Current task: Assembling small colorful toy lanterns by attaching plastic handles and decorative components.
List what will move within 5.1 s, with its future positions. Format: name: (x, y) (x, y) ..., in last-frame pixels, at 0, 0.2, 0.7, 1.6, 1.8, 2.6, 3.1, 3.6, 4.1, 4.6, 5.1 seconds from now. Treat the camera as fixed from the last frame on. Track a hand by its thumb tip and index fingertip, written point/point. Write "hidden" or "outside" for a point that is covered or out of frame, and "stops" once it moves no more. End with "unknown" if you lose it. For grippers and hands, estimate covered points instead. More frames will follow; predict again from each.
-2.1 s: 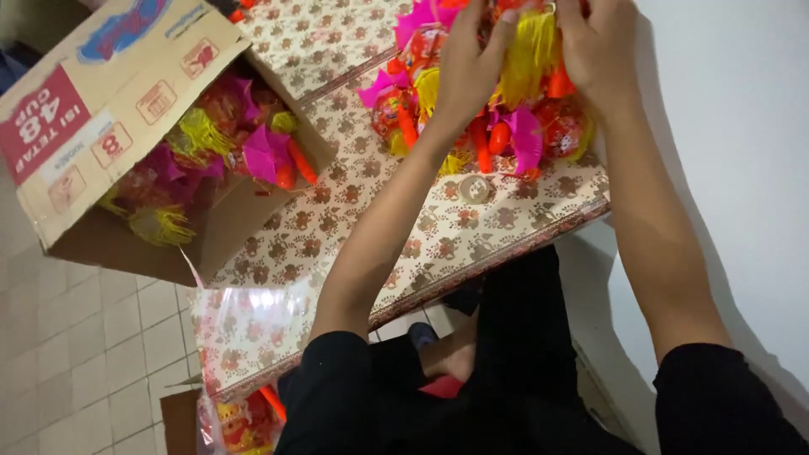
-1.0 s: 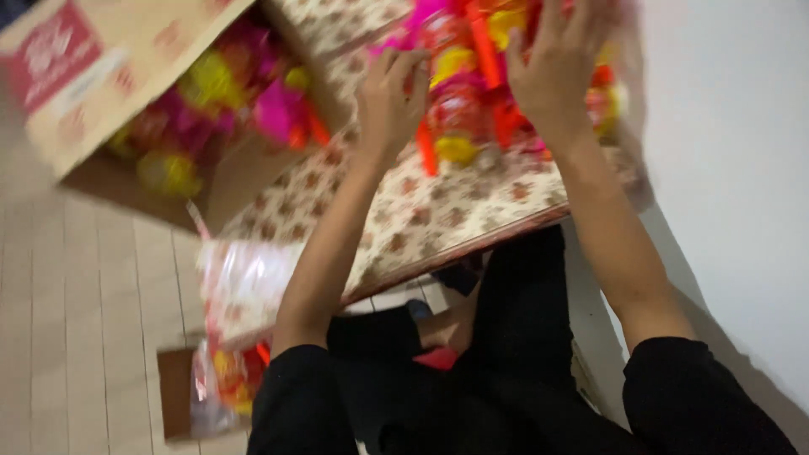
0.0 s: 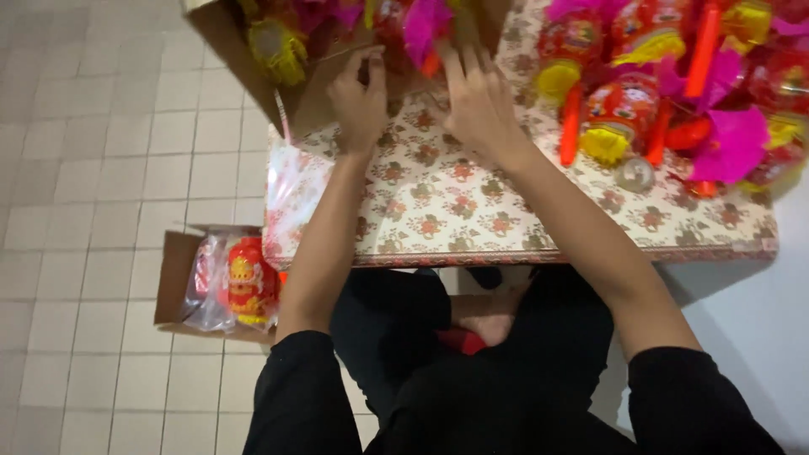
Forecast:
red lantern body with yellow tassel: (392, 21) (402, 30) (409, 71) (387, 85) (361, 87) (372, 116) (381, 130) stops
pink plastic lantern canopy: (426, 25) (424, 41) (445, 63) (427, 68) (404, 76) (406, 115) (401, 96) stops
orange plastic lantern handle: hidden hidden hidden (480, 119) (535, 135) (525, 125) (495, 134) (498, 128) (498, 118) (493, 121) (493, 122)
left hand: (377, 59)/(385, 49) (381, 71)/(391, 62) (394, 74)/(387, 55) (398, 107)/(379, 56) (369, 99)/(356, 51) (368, 97)/(360, 93) (497, 140)/(485, 108) (474, 132)/(465, 121) (472, 129)/(460, 112) (472, 132)/(460, 111) (466, 132)/(457, 115)
right hand: (421, 92)/(445, 55) (399, 78)/(434, 0) (437, 90)/(441, 41) (477, 115)/(473, 122) (507, 107)/(496, 103) (526, 127)/(538, 144) (496, 124)/(517, 152) (489, 135)/(500, 122) (502, 121)/(508, 104) stops

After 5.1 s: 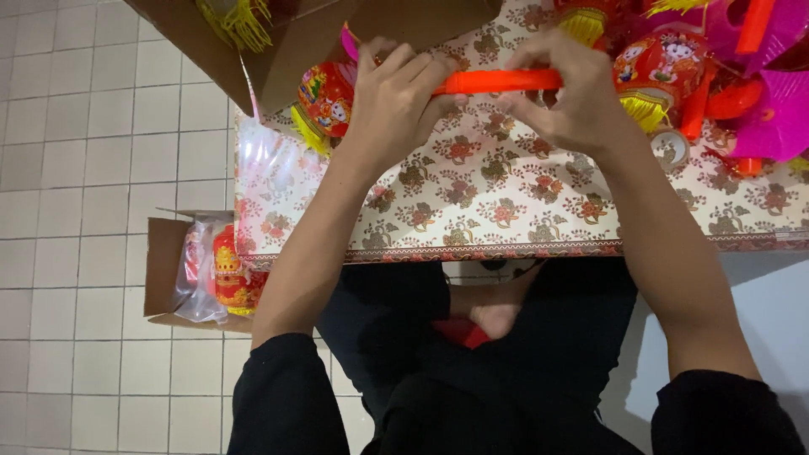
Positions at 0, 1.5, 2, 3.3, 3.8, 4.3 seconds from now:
orange plastic lantern handle: (498, 81) (485, 98) (483, 117) (518, 69) stops
left hand: (463, 94)/(453, 71) (479, 87)/(479, 75) (476, 105)/(495, 96) (491, 115)/(478, 44) (483, 102)/(460, 47) (472, 90)/(468, 75)
right hand: (506, 84)/(513, 62) (480, 99)/(486, 98) (492, 107)/(468, 94) (540, 78)/(513, 101) (526, 76)/(535, 55) (521, 83)/(530, 56)

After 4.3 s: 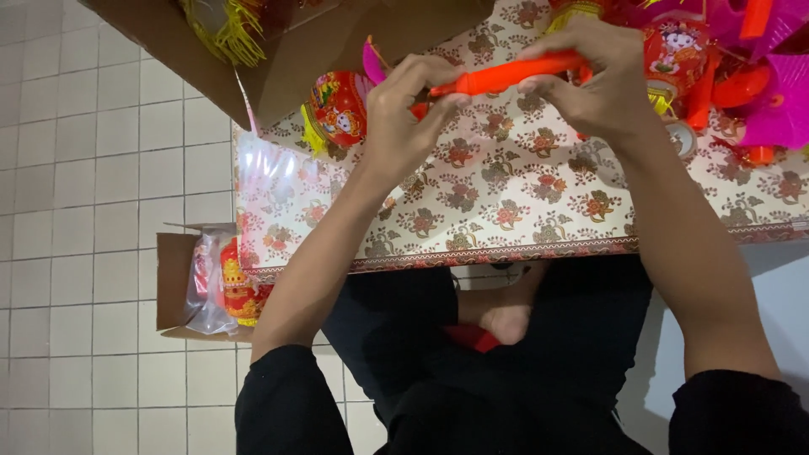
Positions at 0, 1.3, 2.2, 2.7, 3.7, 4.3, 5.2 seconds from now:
orange plastic lantern handle: (512, 73) (481, 90) (489, 86) (480, 94) (492, 94) (508, 87) hidden
left hand: (466, 92)/(462, 77) (462, 83)/(466, 73) (471, 92)/(466, 71) (470, 100)/(472, 79) (476, 106)/(474, 71) (427, 106)/(437, 78) (475, 121)/(472, 92)
right hand: (516, 81)/(525, 53) (494, 97)/(503, 77) (495, 92)/(508, 69) (494, 90)/(507, 94) (505, 95)/(487, 104) (517, 93)/(509, 93) (490, 108)/(486, 107)

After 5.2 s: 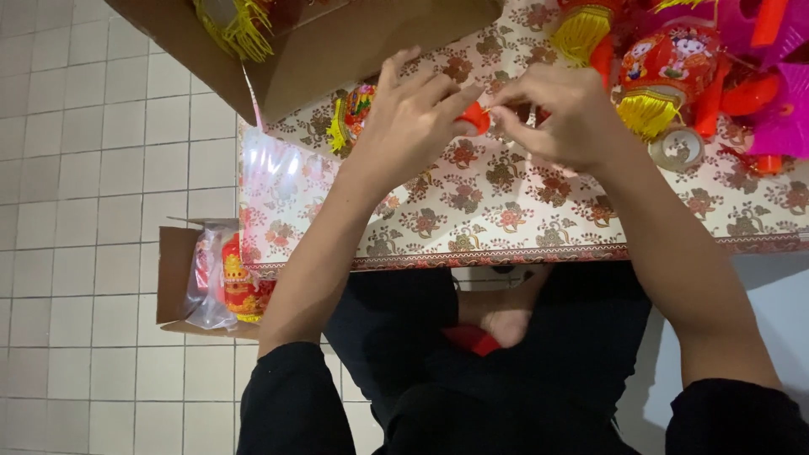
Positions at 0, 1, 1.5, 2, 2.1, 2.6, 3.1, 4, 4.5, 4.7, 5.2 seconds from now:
red lantern body with yellow tassel: (360, 111) (420, 108) (451, 113) (453, 89) (451, 86) (452, 85) (434, 109) (462, 71) (442, 88) (461, 68) (447, 69)
pink plastic lantern canopy: hidden (454, 104) (488, 94) (512, 96) (510, 96) (516, 87) (494, 108) (518, 73) (500, 97) (522, 74) (509, 86)
left hand: (481, 122)/(479, 93) (455, 148)/(439, 52) (478, 143)/(473, 52) (475, 139)/(452, 42) (476, 134)/(446, 37) (478, 133)/(447, 35) (444, 80)/(444, 100) (464, 107)/(420, 41) (417, 66)/(427, 84) (437, 100)/(431, 68) (426, 67)/(419, 26)
right hand: (497, 110)/(493, 108) (485, 114)/(485, 87) (475, 160)/(497, 15) (495, 132)/(496, 46) (485, 141)/(496, 50) (487, 140)/(506, 27) (473, 141)/(477, 93) (485, 133)/(517, 38) (475, 114)/(484, 89) (479, 136)/(518, 38) (483, 102)/(504, 69)

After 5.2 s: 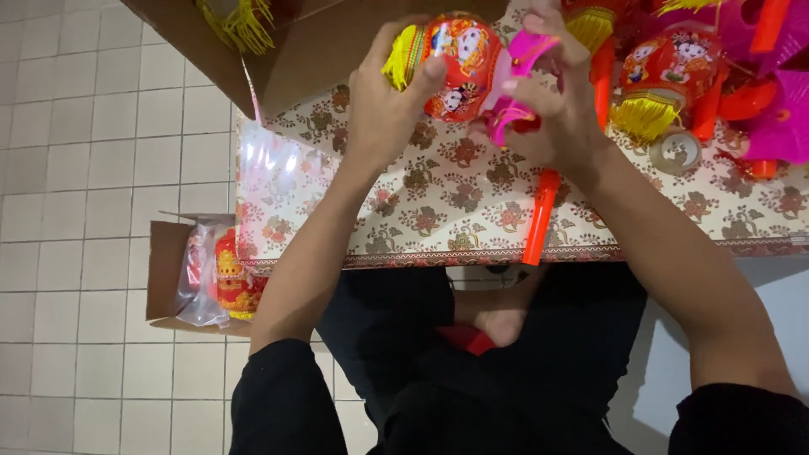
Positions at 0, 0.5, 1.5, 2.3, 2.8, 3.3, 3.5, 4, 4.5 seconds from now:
red lantern body with yellow tassel: (458, 67) (459, 65) (418, 51) (440, 93) (444, 83) (396, 68) stops
pink plastic lantern canopy: (518, 86) (515, 84) (543, 65) (577, 53) (548, 70) (500, 107) (493, 100) (501, 106) (503, 104)
left hand: (438, 64)/(429, 24) (454, 77)/(437, 42) (378, 23)/(399, 40) (420, 64)/(402, 110) (438, 49)/(410, 8) (494, 107)/(485, 100) (485, 99)/(479, 90) (485, 92)/(485, 91) (485, 97)/(487, 88)
right hand: (489, 102)/(514, 69) (476, 123)/(509, 67) (511, 116)/(572, 17) (609, 68)/(598, 30) (591, 64)/(571, 43) (513, 107)/(485, 123) (527, 83)/(487, 61) (540, 72)/(474, 71) (529, 98)/(477, 105)

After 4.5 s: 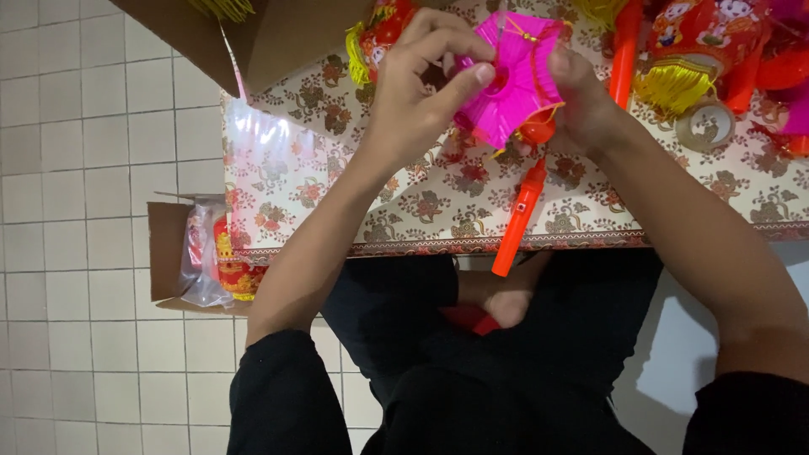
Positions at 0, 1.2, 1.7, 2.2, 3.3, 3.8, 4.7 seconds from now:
red lantern body with yellow tassel: (383, 33) (383, 33) (383, 33) (383, 33) (383, 33) (395, 44) (432, 35)
pink plastic lantern canopy: (508, 76) (517, 81) (517, 81) (522, 87) (525, 87) (549, 10) (548, 13)
left hand: (488, 68)/(490, 57) (477, 53)/(473, 15) (476, 55)/outside (487, 59)/(475, 2) (489, 58)/outside (431, 80)/outside (467, 87)/outside
right hand: (539, 68)/(479, 77) (567, 40)/(581, 63) (562, 38)/(544, 41) (576, 54)/(519, 42) (570, 98)/(470, 36) (521, 56)/outside (489, 47)/outside

